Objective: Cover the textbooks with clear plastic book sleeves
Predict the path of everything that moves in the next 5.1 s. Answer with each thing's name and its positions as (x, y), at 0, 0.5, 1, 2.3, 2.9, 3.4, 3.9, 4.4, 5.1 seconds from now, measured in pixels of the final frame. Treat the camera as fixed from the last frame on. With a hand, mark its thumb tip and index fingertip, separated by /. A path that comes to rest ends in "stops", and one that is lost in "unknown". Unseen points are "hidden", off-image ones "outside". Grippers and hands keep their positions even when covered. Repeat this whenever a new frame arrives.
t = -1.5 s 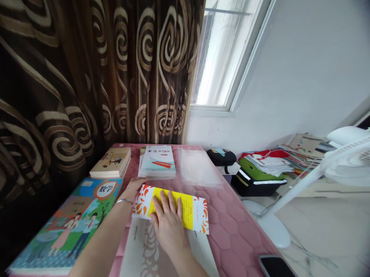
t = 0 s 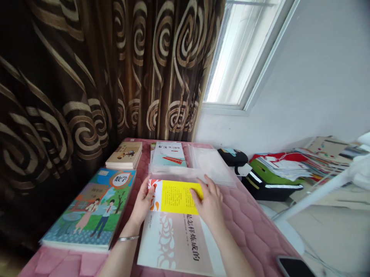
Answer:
left hand: (156, 186)/(152, 173) (155, 185)/(151, 173) (156, 185)/(152, 172) (156, 185)/(153, 179) (156, 185)/(154, 180) (155, 185)/(153, 182) stops
right hand: (194, 189)/(197, 180) (206, 187)/(206, 184) (209, 187)/(209, 187) (209, 187)/(208, 191) (210, 187)/(210, 194) stops

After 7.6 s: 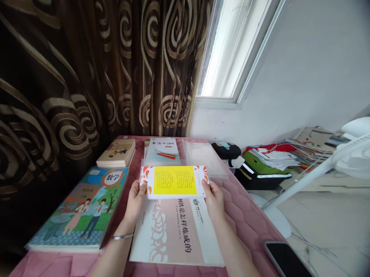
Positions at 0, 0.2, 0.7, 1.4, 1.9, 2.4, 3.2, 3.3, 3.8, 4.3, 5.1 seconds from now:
left hand: (147, 183)/(146, 185) (147, 183)/(146, 185) (146, 183)/(145, 185) (146, 183)/(146, 186) (147, 183)/(147, 185) (146, 183)/(147, 185) (146, 182)/(146, 187) (146, 183)/(146, 187) (146, 182)/(146, 189) (147, 182)/(143, 181) (181, 260)/(185, 241)
right hand: (202, 181)/(200, 185) (202, 181)/(200, 185) (202, 181)/(200, 184) (203, 181)/(201, 184) (203, 181)/(201, 184) (203, 181)/(201, 185) (203, 181)/(201, 186) (203, 181)/(201, 187) (203, 181)/(202, 188) (202, 181)/(199, 183) (200, 177)/(196, 177)

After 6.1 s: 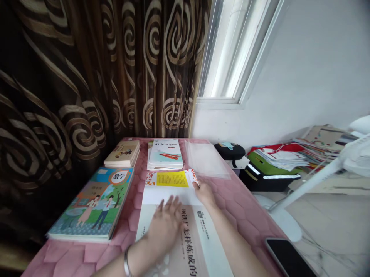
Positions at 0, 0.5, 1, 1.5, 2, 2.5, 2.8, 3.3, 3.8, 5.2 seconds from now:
left hand: (184, 226)/(182, 207) (175, 201)/(170, 189) (176, 189)/(170, 177) (170, 183)/(165, 173) (158, 183)/(155, 175) (169, 183)/(167, 174) (168, 184)/(167, 175) (153, 182)/(151, 175) (175, 184)/(169, 173) (157, 198)/(153, 191)

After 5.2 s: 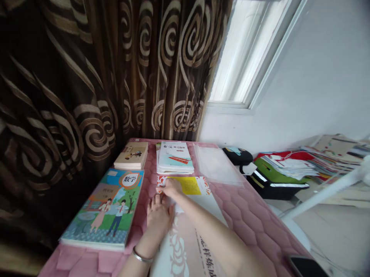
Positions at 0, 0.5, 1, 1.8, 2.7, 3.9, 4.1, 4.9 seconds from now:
left hand: (170, 205)/(164, 196) (169, 205)/(164, 197) (169, 205)/(165, 196) (169, 204)/(164, 197) (216, 205)/(210, 194) stops
right hand: (157, 187)/(165, 184) (156, 189)/(162, 189) (157, 174)/(164, 176) (160, 176)/(163, 176) (207, 192)/(205, 193) (204, 180)/(208, 183) (205, 189)/(210, 192) (205, 186)/(209, 189)

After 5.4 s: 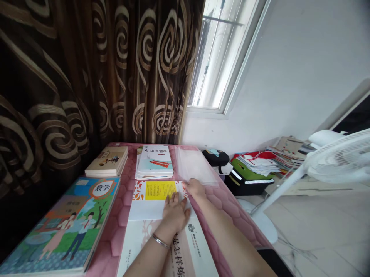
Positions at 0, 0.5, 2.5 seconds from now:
left hand: (190, 208)/(186, 198) (184, 205)/(176, 192) (146, 192)/(144, 182)
right hand: (183, 183)/(188, 185) (183, 193)/(180, 188) unknown

